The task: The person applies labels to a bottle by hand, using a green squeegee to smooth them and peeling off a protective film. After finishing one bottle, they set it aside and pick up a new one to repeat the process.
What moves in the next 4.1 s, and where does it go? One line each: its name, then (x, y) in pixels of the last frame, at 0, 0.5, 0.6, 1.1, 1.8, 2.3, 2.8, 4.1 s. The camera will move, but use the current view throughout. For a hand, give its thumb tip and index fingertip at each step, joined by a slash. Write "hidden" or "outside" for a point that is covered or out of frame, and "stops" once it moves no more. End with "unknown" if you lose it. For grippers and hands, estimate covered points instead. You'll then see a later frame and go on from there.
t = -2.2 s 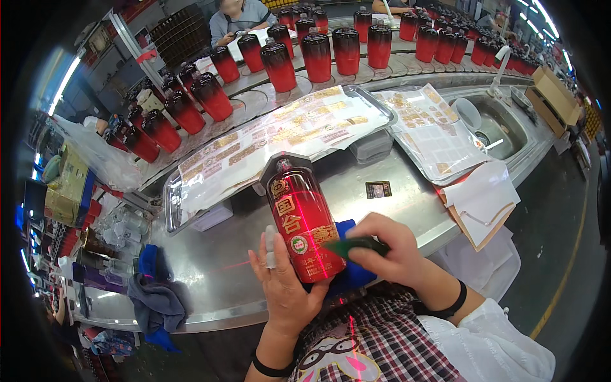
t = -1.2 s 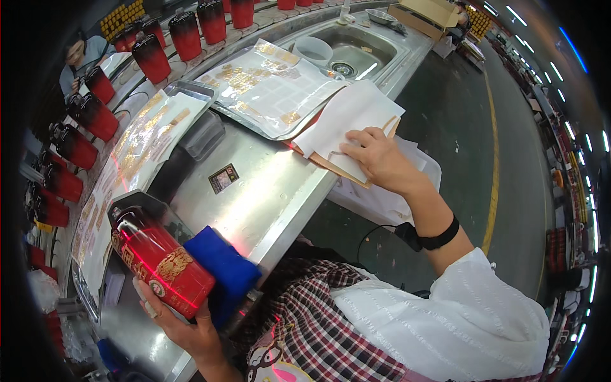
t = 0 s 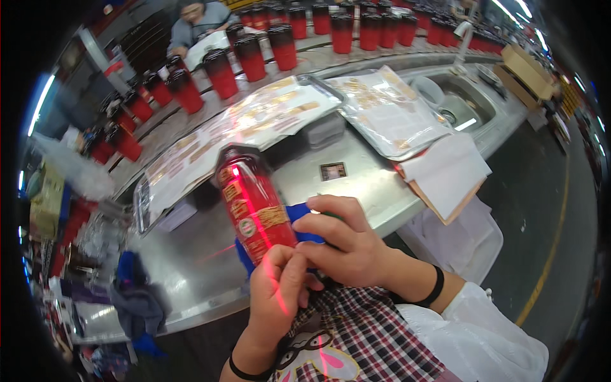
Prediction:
thin gold label strip: hidden (285, 277) (285, 277) (280, 281) (292, 261) (284, 266) (277, 260) (286, 253)
left hand: (293, 253)/(305, 261) (279, 286)/(277, 278) (275, 285)/(274, 278) (270, 288)/(272, 278) (270, 263)/(234, 241) (285, 268)/(272, 253) (264, 267)/(264, 266) (270, 255)/(248, 244)
right hand: (311, 261)/(307, 249) (293, 279)/(290, 264) (297, 279)/(298, 267) (292, 282)/(292, 268) (309, 264)/(311, 257) (296, 270)/(298, 261) (295, 258)/(298, 249) (299, 248)/(307, 241)

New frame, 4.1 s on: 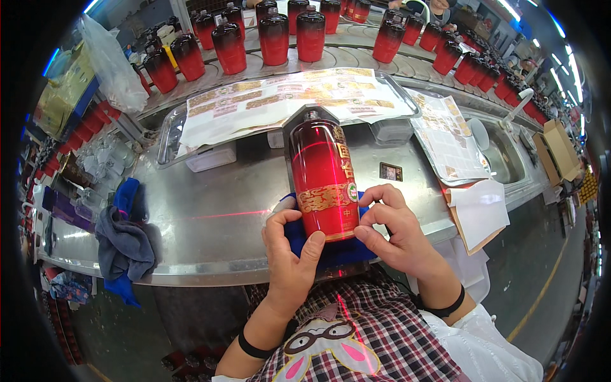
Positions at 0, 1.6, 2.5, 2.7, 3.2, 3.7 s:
thin gold label strip: (339, 236) (338, 236) (334, 237) (339, 235) (352, 234) (352, 233)
left hand: (319, 233)/(295, 214) (317, 233)/(296, 213) (300, 245)/(289, 232) (317, 255)/(316, 254) (317, 262)/(327, 262) (324, 255)/(335, 257)
right hand: (357, 234)/(367, 231) (357, 234)/(366, 230) (356, 234)/(365, 230) (360, 236)/(366, 229) (377, 238)/(380, 237) (371, 237)/(377, 236)

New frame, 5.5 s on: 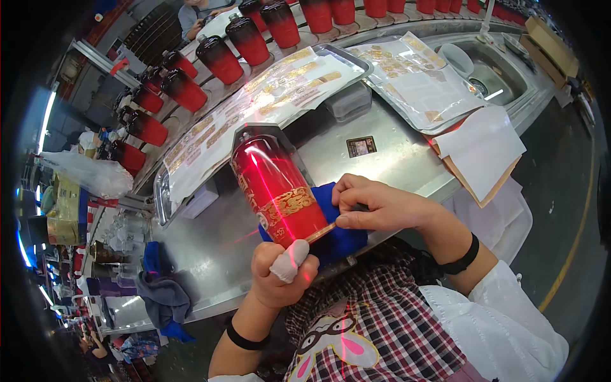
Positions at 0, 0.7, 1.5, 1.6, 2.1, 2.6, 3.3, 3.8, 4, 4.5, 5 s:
thin gold label strip: (320, 233) (327, 229) (320, 232) (325, 230) (325, 229) (319, 233) (311, 239) stops
left hand: (306, 261)/(312, 263) (311, 255)/(319, 254) (305, 261)/(314, 259) (308, 256)/(319, 254) (312, 253)/(321, 253) (310, 256)/(322, 254) (306, 241)/(286, 210) (291, 241)/(254, 207) (295, 241)/(254, 207) (309, 248)/(254, 211) (315, 246)/(260, 206)
right hand: (341, 227)/(352, 221) (341, 227)/(351, 220) (336, 228)/(345, 220) (337, 228)/(346, 220) (335, 228)/(344, 220) (333, 231)/(345, 222) (332, 242)/(320, 196) (329, 238)/(315, 195) (329, 238)/(315, 195) (330, 238)/(315, 194) (341, 229)/(333, 190)

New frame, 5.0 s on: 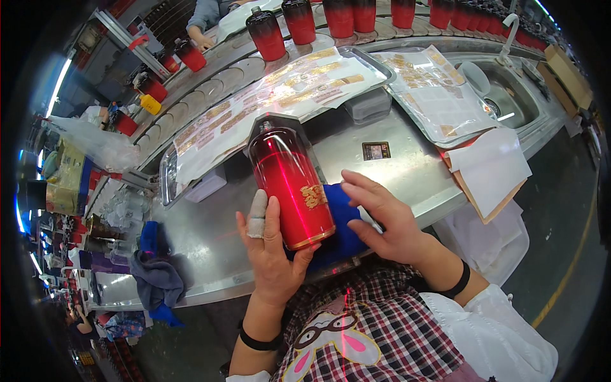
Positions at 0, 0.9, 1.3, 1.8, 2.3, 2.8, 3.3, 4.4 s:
left hand: (321, 243)/(271, 198) (320, 245)/(266, 201) (316, 246)/(319, 226) (312, 246)/(297, 216) (314, 238)/(277, 199) (312, 247)/(273, 199) (304, 237)/(269, 198) (313, 248)/(266, 204)
right hand: (349, 228)/(347, 189) (357, 233)/(350, 222) (354, 235)/(345, 219) (333, 244)/(334, 230) (331, 246)/(336, 238) (348, 229)/(353, 226) unknown

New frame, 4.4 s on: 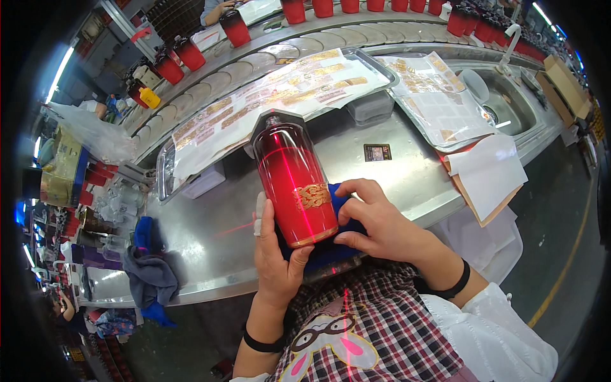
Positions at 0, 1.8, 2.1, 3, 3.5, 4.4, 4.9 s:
thin gold label strip: (318, 238) (326, 233) (326, 234) hidden hidden (315, 236) (305, 241)
left hand: (314, 247)/(266, 202) (315, 231)/(266, 192) (312, 232)/(281, 201) (303, 252)/(284, 234) (317, 256)/(330, 250) (312, 234)/(290, 191) (312, 238)/(269, 202)

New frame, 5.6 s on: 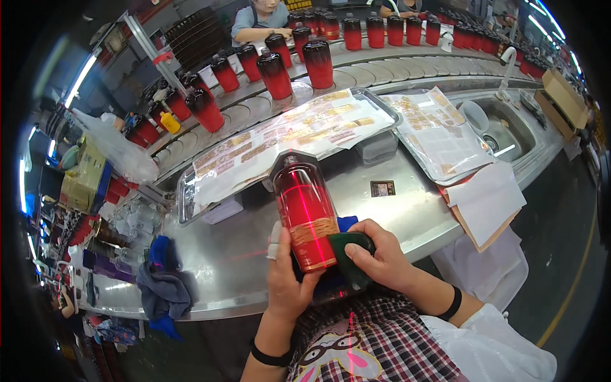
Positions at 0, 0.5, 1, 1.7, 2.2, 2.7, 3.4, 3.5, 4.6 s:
small square gold label: (447, 169) (447, 169) (447, 169) (447, 169) (447, 169) (447, 169) hidden hidden (302, 210)
left hand: (328, 265)/(293, 227) (327, 269)/(286, 228) (325, 268)/(281, 226) (323, 274)/(274, 233) (321, 275)/(270, 232) (318, 273)/(268, 232) (320, 272)/(272, 228) (321, 273)/(272, 228) (289, 246)/(273, 211)
right hand: (348, 248)/(349, 234) (346, 252)/(347, 238) (406, 213)/(391, 197) (473, 153)/(465, 152) (473, 143)/(472, 136) (455, 179)/(448, 174) (457, 183)/(453, 182) (457, 182)/(454, 181) (327, 225)/(316, 209)

